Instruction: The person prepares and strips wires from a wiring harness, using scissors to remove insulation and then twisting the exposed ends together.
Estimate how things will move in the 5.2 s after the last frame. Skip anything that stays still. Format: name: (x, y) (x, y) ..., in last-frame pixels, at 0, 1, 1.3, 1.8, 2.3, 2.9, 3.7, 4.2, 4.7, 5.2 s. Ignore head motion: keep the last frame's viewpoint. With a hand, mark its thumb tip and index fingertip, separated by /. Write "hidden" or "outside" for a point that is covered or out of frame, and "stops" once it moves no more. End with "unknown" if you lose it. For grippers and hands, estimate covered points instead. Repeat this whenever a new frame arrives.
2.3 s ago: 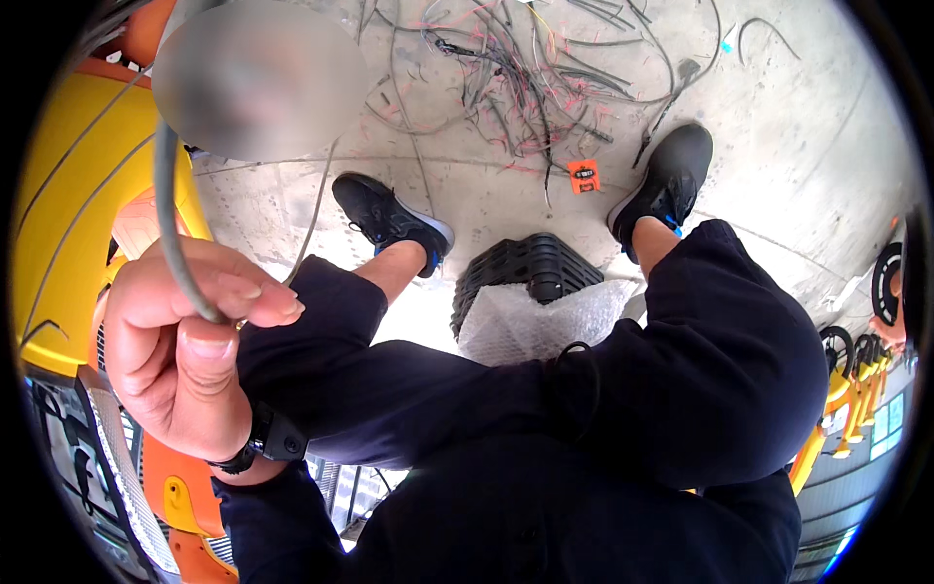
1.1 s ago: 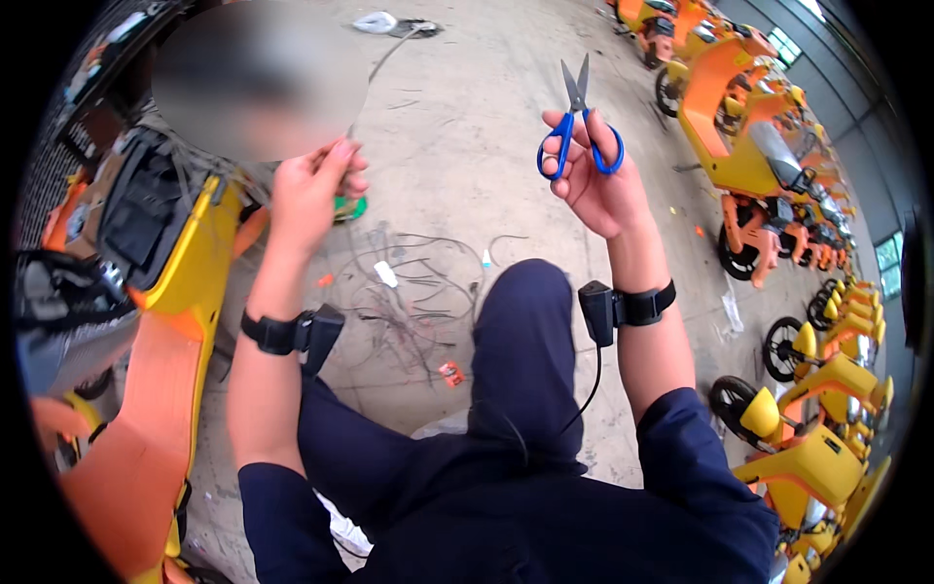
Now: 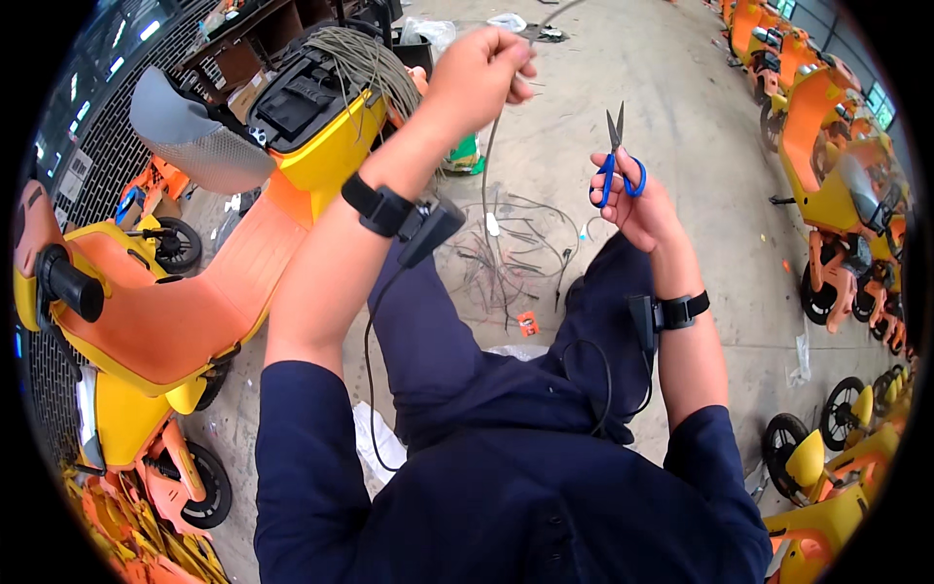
gray cable: (514, 70) (497, 153) (500, 156) (495, 158) (506, 167) (501, 155) (501, 160) (491, 154) (491, 167) (511, 175)
blue-handled scissors: (616, 150) (533, 151) (517, 154) (515, 158) (517, 167) (517, 167) (511, 167) (507, 172) (502, 175) (520, 182)
left hand: (526, 48)/(531, 58) (493, 158)/(495, 161) (492, 160)/(499, 159) (491, 160)/(492, 159) (487, 172)/(501, 162) (484, 164)/(495, 156) (483, 164)/(493, 156) (475, 159)/(482, 155) (480, 172)/(480, 173) (499, 182)/(503, 178)
right hand: (624, 149)/(594, 161) (529, 164)/(534, 165) (514, 175)/(528, 165) (512, 176)/(526, 171) (508, 183)/(521, 181) (510, 179)/(529, 189) (503, 189)/(516, 174) (498, 189)/(518, 188) (495, 197)/(506, 178) (511, 206)/(525, 187)

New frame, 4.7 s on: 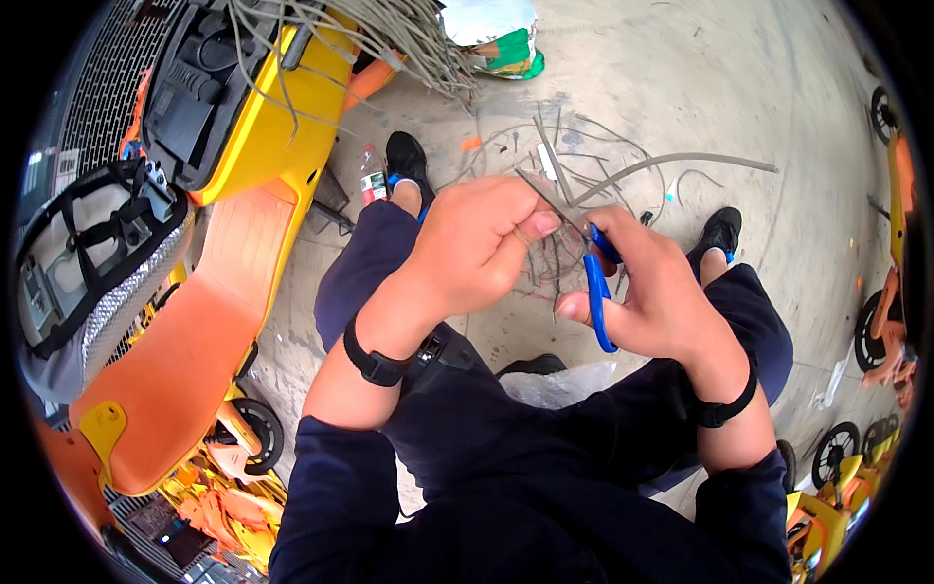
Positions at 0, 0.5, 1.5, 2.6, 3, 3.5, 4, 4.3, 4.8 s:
gray cable: (563, 210) (602, 234) (574, 230) (591, 207) (588, 240) (580, 225) (579, 225) (583, 205) (607, 257)
blue-handled scissors: (584, 238) (715, 254) (625, 268) (669, 273) (646, 279) (645, 285) (641, 288) (630, 280) (725, 202)
left hand: (538, 220)/(537, 222) (574, 250)/(585, 246) (547, 234)/(554, 231) (574, 218)/(571, 212) (559, 236)/(568, 242) (557, 227)/(561, 235) (566, 223)/(565, 252) (573, 215)/(571, 229) (588, 266)/(593, 251)
right hand: (560, 308)/(590, 238) (587, 332)/(622, 264) (559, 326)/(597, 262) (576, 325)/(611, 278) (566, 341)/(598, 270) (565, 338)/(602, 292) (568, 342)/(599, 287) (599, 356)/(589, 256) (681, 223)/(676, 181)

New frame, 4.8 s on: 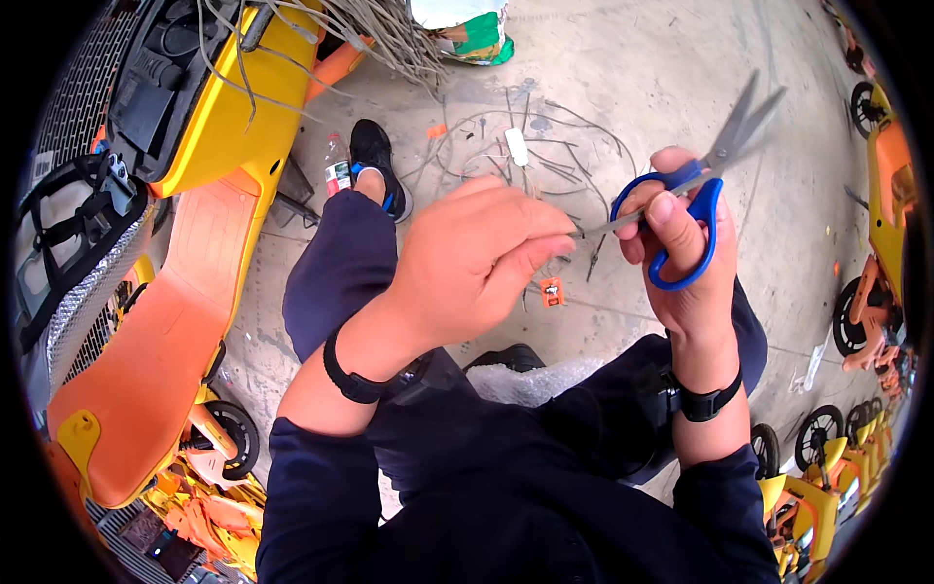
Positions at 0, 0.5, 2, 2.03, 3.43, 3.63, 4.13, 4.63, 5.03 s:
gray cable: (579, 234) (594, 260) (433, 164) (433, 165) (482, 179) (505, 178) (565, 244) (581, 251) (583, 206)
blue-handled scissors: (711, 168) (626, 188) (559, 259) stops
left hand: (559, 244)/(563, 228) (582, 266)/(591, 247) (422, 178)/(427, 168) (423, 180)/(428, 170) (468, 194)/(471, 182) (486, 197)/(492, 184) (536, 249)/(546, 241) (566, 262)/(575, 255) (560, 219)/(558, 209)
right hand: (659, 196)/(652, 155) (608, 223)/(576, 203) (556, 273)/(570, 276) (556, 271)/(569, 274) (550, 241)/(560, 242) (637, 106)/(641, 96) (592, 256)/(582, 243) (596, 247)/(587, 238) (609, 218)/(603, 205)

